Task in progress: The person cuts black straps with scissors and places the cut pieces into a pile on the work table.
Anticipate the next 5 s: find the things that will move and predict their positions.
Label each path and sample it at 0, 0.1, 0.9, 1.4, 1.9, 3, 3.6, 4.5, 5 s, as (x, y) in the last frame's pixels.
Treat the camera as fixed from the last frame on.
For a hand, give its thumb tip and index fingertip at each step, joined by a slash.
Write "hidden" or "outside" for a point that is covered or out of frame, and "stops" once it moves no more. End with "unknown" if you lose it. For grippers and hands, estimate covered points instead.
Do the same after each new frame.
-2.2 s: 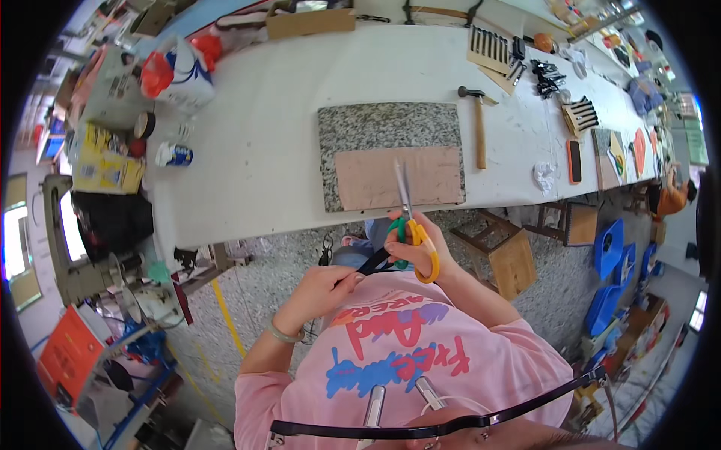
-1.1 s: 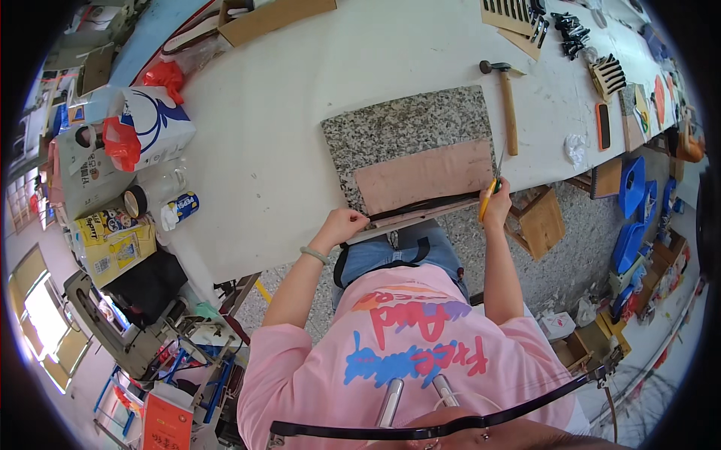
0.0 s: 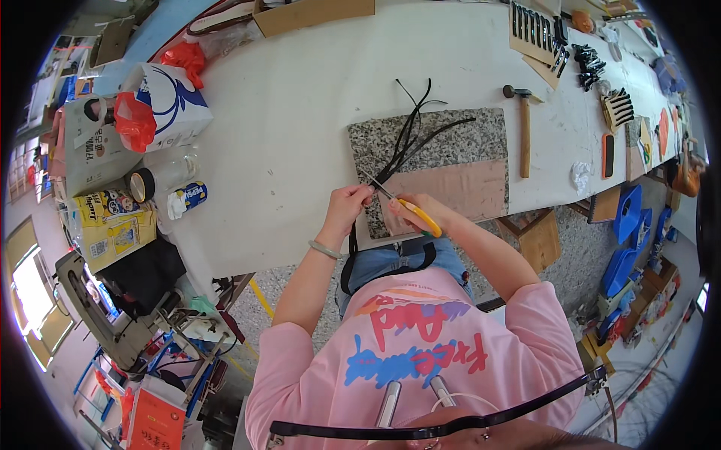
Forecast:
scissors with yellow and green handles: (399, 202) (406, 197) (499, 214) (502, 205) (503, 203) (414, 209) (431, 220) (437, 221) (439, 228)
bunch of long black straps: (375, 186) (366, 200) (442, 228) (437, 221) (435, 219) (369, 222) (410, 242) stops
left hand: (370, 189)/(373, 197) (372, 190)/(374, 196) (403, 242)/(407, 241) (385, 232)/(378, 232) (384, 229)/(379, 227) (377, 199)/(379, 193) (413, 247)/(408, 212) (412, 248)/(416, 248) (410, 246)/(418, 240)
right hand: (392, 203)/(400, 214) (395, 197)/(405, 203) (483, 219)/(491, 204) (497, 210)/(509, 198) (498, 207)/(510, 196) (403, 212)/(411, 206) (422, 245)/(418, 220) (426, 242)/(424, 217) (427, 250)/(426, 218)

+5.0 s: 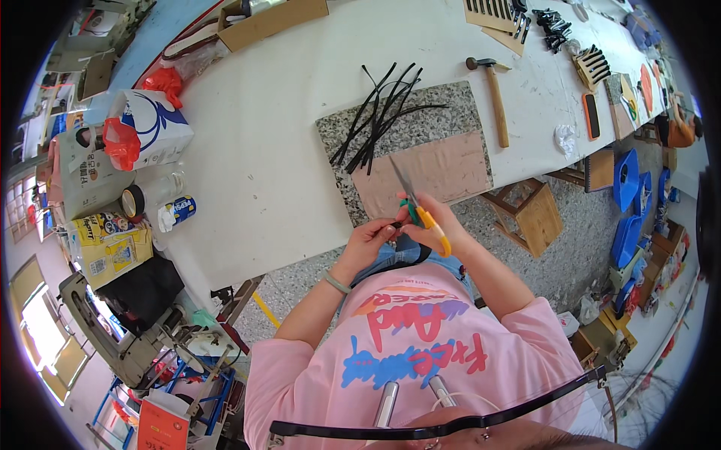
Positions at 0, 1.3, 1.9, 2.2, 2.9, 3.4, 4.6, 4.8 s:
scissors with yellow and green handles: (416, 206) (487, 178) (413, 204) (391, 199) (412, 187) (493, 177) (393, 195) (390, 194)
bunch of long black straps: (394, 227) (417, 207) (359, 186) (358, 194) (394, 219) (424, 209) (357, 196) (356, 201)
left hand: (391, 230)/(399, 223) (368, 224)/(363, 223) (362, 181)/(366, 188) (363, 183)/(366, 190) (395, 214)/(390, 196) (375, 228)/(375, 228) (363, 180)/(351, 166) (364, 180)/(345, 163)
right hand: (407, 229)/(401, 198) (481, 184)/(492, 169) (404, 213)/(411, 203) (381, 207)/(393, 194) (402, 209)/(398, 188) (487, 186)/(492, 172) (385, 201)/(390, 199) (381, 202)/(393, 200)

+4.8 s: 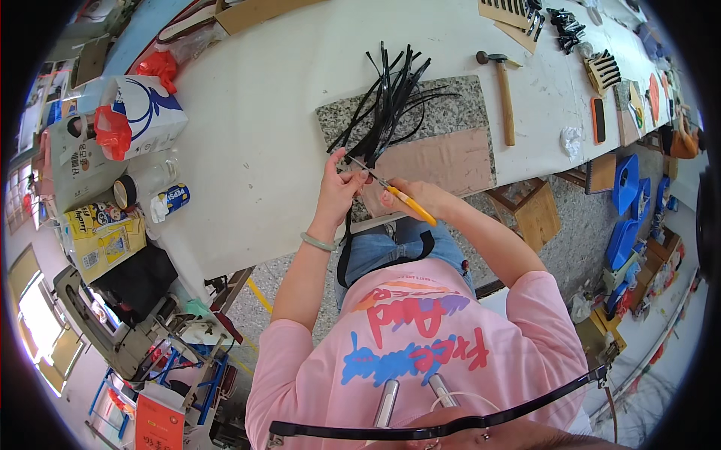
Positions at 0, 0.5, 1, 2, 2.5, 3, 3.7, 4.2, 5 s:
scissors with yellow and green handles: (391, 189) (406, 182) (404, 206) (489, 172) (532, 128) (397, 184) (401, 188) (441, 192) (490, 176)
bunch of long black straps: (356, 193) (383, 204) (397, 227) (423, 202) (376, 167) (358, 187) (385, 207) (408, 218) (421, 201)
left hand: (365, 173)/(345, 153) (382, 204)/(348, 161) (400, 233)/(383, 186) (372, 220)/(368, 221) (363, 181)/(364, 180) (364, 167)/(353, 151) (386, 211)/(357, 165) (396, 229)/(395, 199) (368, 219)/(364, 223)
right hand: (382, 197)/(393, 194) (394, 201)/(392, 178) (404, 229)/(397, 204) (484, 182)/(493, 163) (512, 127)/(529, 120) (388, 193)/(396, 187) (397, 211)/(392, 184) (430, 209)/(428, 186) (486, 182)/(495, 167)

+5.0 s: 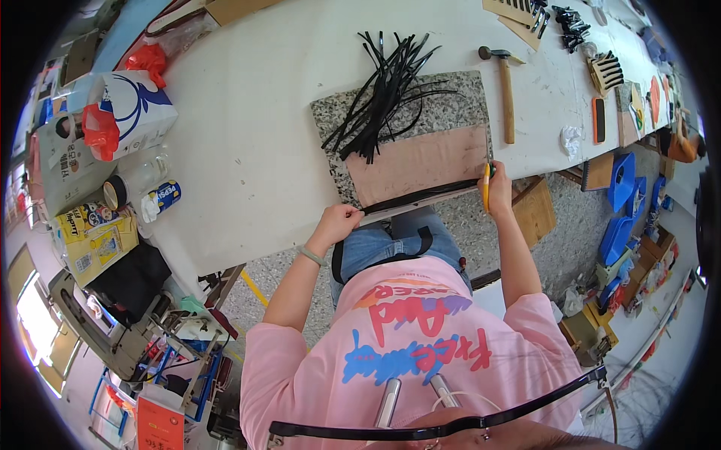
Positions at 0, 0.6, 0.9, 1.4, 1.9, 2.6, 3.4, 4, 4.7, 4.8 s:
scissors with yellow and green handles: (488, 172) (422, 186) (391, 180) (404, 172) (486, 172) (490, 173) (389, 184) (408, 171) (494, 174) (492, 171)
bunch of long black straps: (417, 197) (358, 167) (351, 183) (380, 196) (417, 205) (418, 197) (350, 186) (373, 193) (421, 201) (419, 200)
left hand: (363, 215)/(359, 218) (362, 161)/(366, 171) (363, 163)/(367, 170) (380, 198)/(376, 174) (375, 227)/(376, 230) (363, 216)/(358, 218) (357, 165)/(360, 168) (375, 196)/(372, 181) (372, 224)/(370, 225) (370, 218)/(365, 220)
right hand: (484, 179)/(493, 163) (414, 195)/(419, 182) (381, 190)/(391, 183) (392, 192)/(388, 169) (468, 186)/(473, 165) (484, 182)/(493, 167) (379, 193)/(386, 187) (393, 190)/(392, 178) (484, 183)/(490, 168) (483, 183)/(491, 168)

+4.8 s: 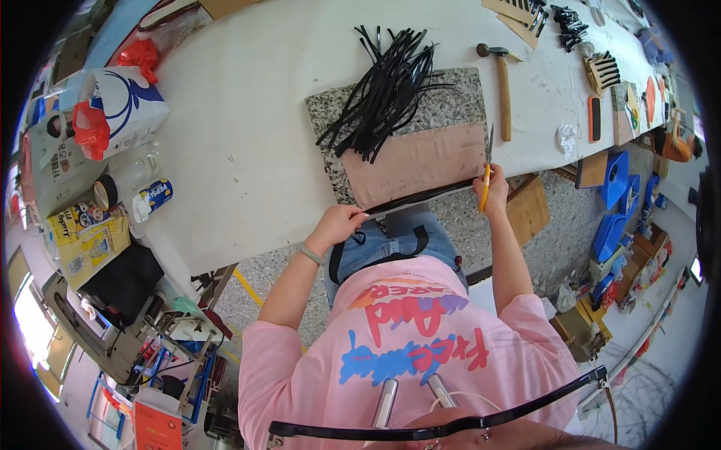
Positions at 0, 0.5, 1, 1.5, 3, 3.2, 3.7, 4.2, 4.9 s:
scissors with yellow and green handles: (488, 170) (486, 171) (529, 135) (396, 179) (285, 365) (236, 336) (249, 314) (254, 367) (386, 247)
bunch of long black straps: (415, 198) (413, 196) (354, 175) (352, 186) (302, 395) (279, 400) (267, 423) (268, 373) (369, 271)
left hand: (366, 217)/(361, 219) (362, 214)/(359, 216) (362, 155)/(367, 156) (363, 158)/(332, 130) (282, 422)/(239, 400) (277, 430)/(236, 416) (246, 439)/(221, 436) (273, 369)/(221, 347) (371, 281)/(351, 235)
right hand: (479, 181)/(487, 166) (479, 180)/(490, 166) (510, 128)/(531, 119) (388, 188)/(397, 179) (304, 374)/(268, 375) (249, 358)/(218, 338) (268, 318)/(230, 313) (271, 377)/(236, 365) (380, 267)/(374, 239)

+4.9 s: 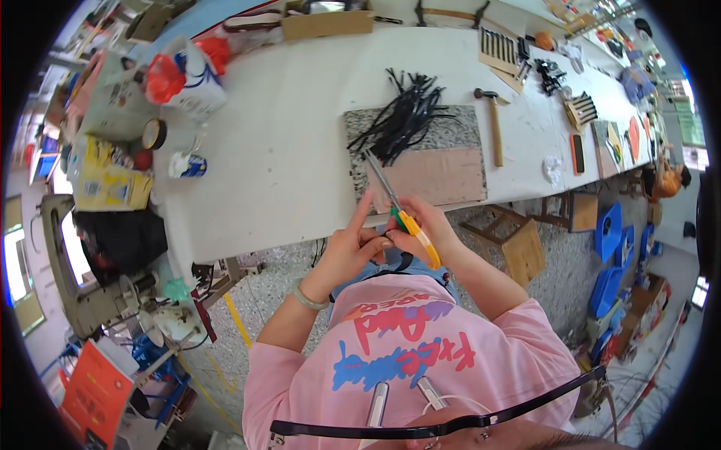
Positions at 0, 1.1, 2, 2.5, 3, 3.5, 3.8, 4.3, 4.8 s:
scissors with yellow and green handles: (401, 214) (476, 194) (412, 177) (410, 164) (412, 189) (487, 194) (479, 192) (482, 189) (420, 184)
bunch of long black straps: (384, 234) (417, 210) (367, 180) (369, 191) (402, 206) (422, 214) (416, 210) (418, 205) (365, 182)
left hand: (385, 243)/(373, 197) (370, 219)/(366, 222) (375, 162)/(371, 156) (379, 168)/(359, 150) (402, 209)/(385, 169) (373, 229)/(369, 231) (370, 222)/(364, 222) (368, 214)/(362, 218) (374, 162)/(376, 169)
right hand: (393, 234)/(391, 205) (473, 199)/(481, 187) (406, 178)/(410, 191) (402, 172)/(404, 176) (409, 205)/(405, 186) (479, 201)/(484, 188) (476, 198)/(484, 185) (478, 194)/(485, 181) (415, 182)/(416, 195)

